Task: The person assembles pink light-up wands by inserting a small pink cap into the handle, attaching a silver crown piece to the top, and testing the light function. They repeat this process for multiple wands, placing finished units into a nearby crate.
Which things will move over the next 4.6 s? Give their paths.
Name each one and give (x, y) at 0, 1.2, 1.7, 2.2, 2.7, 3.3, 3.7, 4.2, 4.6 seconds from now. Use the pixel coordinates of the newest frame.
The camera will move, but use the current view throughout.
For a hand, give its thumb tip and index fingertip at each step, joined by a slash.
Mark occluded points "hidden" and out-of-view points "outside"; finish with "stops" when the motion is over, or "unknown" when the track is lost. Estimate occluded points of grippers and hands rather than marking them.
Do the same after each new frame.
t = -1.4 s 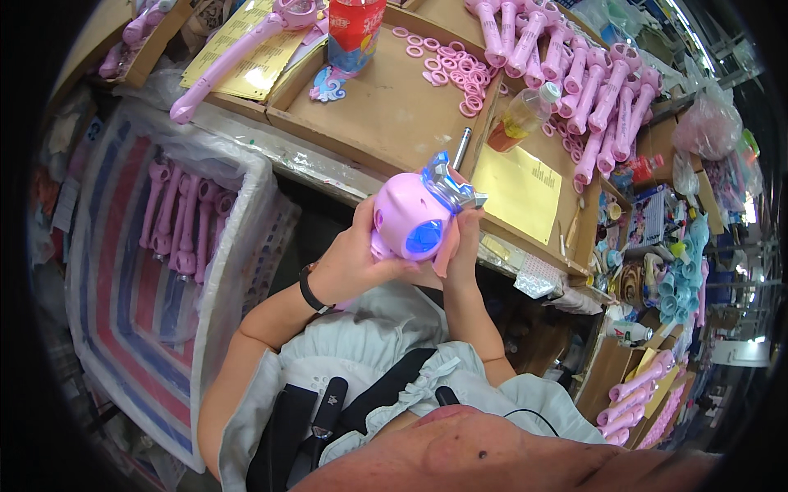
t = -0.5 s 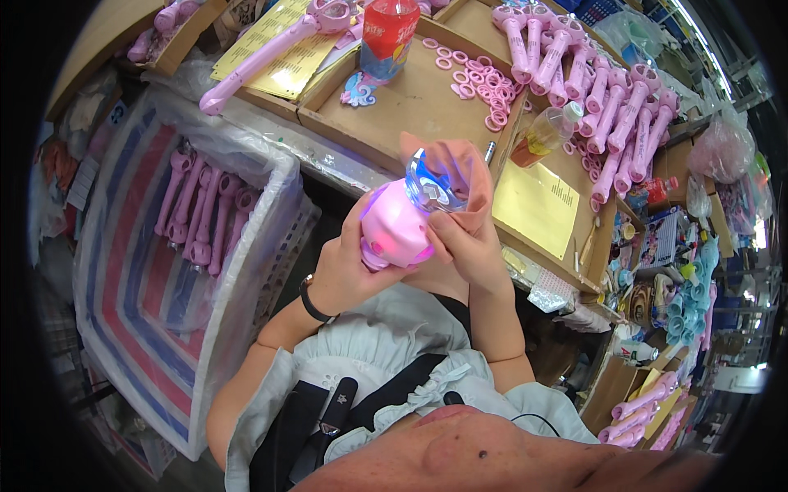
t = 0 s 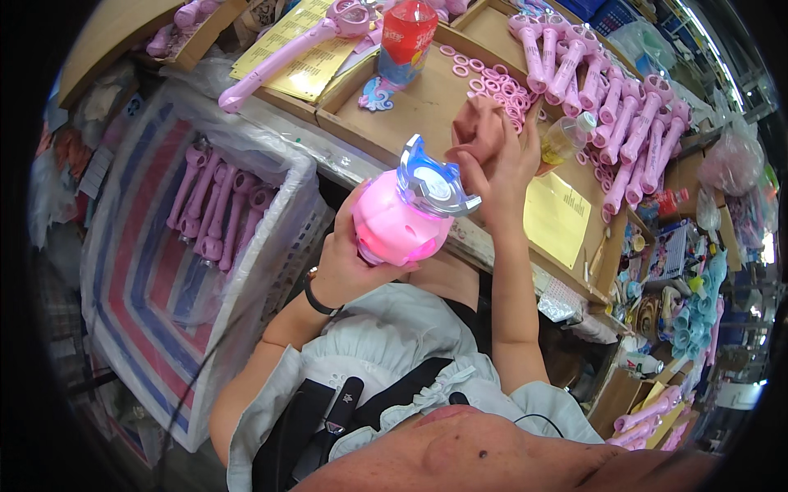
pink light-up wand with silver crown: (392, 234) (417, 205) (418, 204) (414, 214) (421, 207) (421, 208) (420, 207) (419, 203) (434, 199)
left hand: (412, 264)/(364, 182) (433, 221)/(431, 205) (436, 228)/(440, 208) (361, 200)/(424, 167) (441, 244)/(443, 202) (440, 239)/(442, 202) (439, 237)/(440, 199) (440, 231)/(436, 208) (446, 243)/(440, 210)
right hand: (478, 159)/(508, 132) (413, 309)/(429, 288) (413, 310)/(430, 292) (418, 315)/(433, 288) (418, 312)/(434, 294) (418, 311)/(433, 291) (418, 310)/(433, 290) (418, 308)/(431, 285) (449, 298)/(423, 290)

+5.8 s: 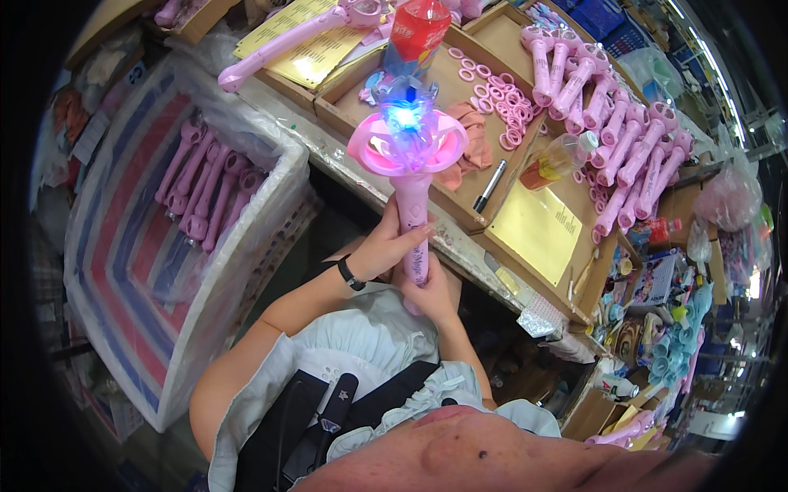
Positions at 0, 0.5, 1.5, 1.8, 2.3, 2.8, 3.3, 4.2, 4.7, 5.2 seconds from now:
pink light-up wand with silver crown: (411, 197) (461, 176) (420, 196) (420, 196) (421, 199) (420, 200) (414, 207) (425, 252) (424, 263) (430, 249)
left hand: (428, 229)/(417, 191) (425, 227)/(426, 190) (423, 212)/(416, 184) (422, 213)/(415, 185) (424, 216)/(416, 187) (423, 218)/(415, 185) (387, 203)/(419, 178) (390, 234)/(402, 173) (387, 281)/(397, 193) (412, 255)/(399, 185)
right hand: (399, 276)/(408, 255) (411, 239)/(426, 229) (387, 265)/(404, 252) (388, 266)/(404, 251) (388, 267)/(406, 252) (388, 267)/(406, 252) (389, 280)/(403, 262) (438, 339)/(420, 317) (421, 329)/(422, 306) (428, 318)/(433, 285)

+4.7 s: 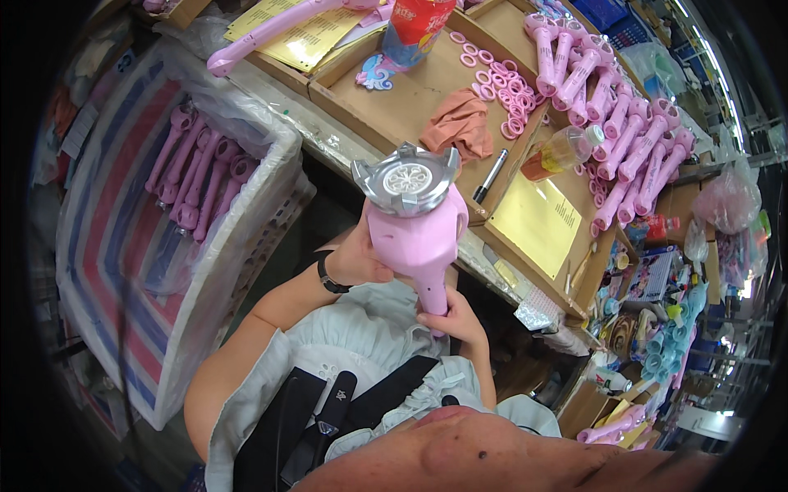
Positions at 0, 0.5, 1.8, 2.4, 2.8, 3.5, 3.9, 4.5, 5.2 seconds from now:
pink light-up wand with silver crown: (422, 256) (428, 242) (429, 252) (399, 193) (341, 177) (336, 180) (343, 177) (345, 175) (355, 175)
left hand: (385, 278)/(395, 183) (411, 250)/(397, 174) (421, 276)/(394, 199) (364, 168)/(411, 164) (284, 138)/(345, 123) (281, 154)/(335, 125) (304, 152)/(359, 161) (342, 175)/(340, 139) (347, 191)/(350, 155)
right hand: (418, 322)/(419, 298) (425, 311)/(430, 277) (448, 281)/(417, 276) (397, 285)/(401, 247) (388, 312)/(416, 262) (434, 274)/(395, 275) (420, 282)/(396, 268) (561, 213)/(571, 199) (555, 208)/(561, 196)

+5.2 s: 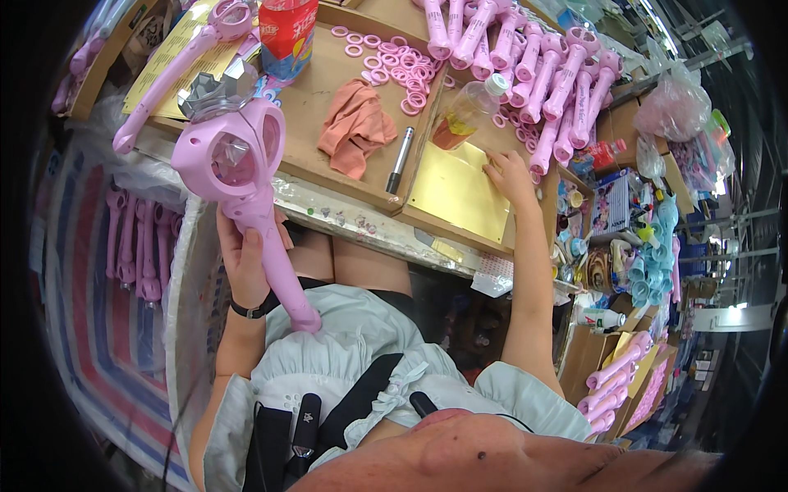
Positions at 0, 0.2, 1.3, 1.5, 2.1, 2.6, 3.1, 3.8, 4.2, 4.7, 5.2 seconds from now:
pink light-up wand with silver crown: (252, 209) (251, 210) (254, 226) (265, 230) (264, 238) (263, 237) (262, 236) (262, 243) (257, 249) (288, 153) (344, 118)
clear sticker with black text: (485, 162) (488, 166) (400, 244) (357, 237) (340, 237) (337, 236) (336, 236) (334, 234) (336, 236) (330, 235) (346, 211)
left hand: (248, 228)/(245, 191) (246, 226)/(243, 189) (236, 242)/(226, 188) (257, 239)/(236, 194) (263, 247)/(239, 204) unknown
right hand: (486, 168)/(489, 153) (491, 170)/(494, 159) (437, 228)/(447, 224) (382, 236)/(391, 231) (367, 233)/(374, 227) (365, 234)/(372, 225) (363, 233)/(372, 226) (355, 236)/(369, 227) (354, 242)/(392, 206) (352, 289)/(353, 248) (331, 272)/(354, 235)

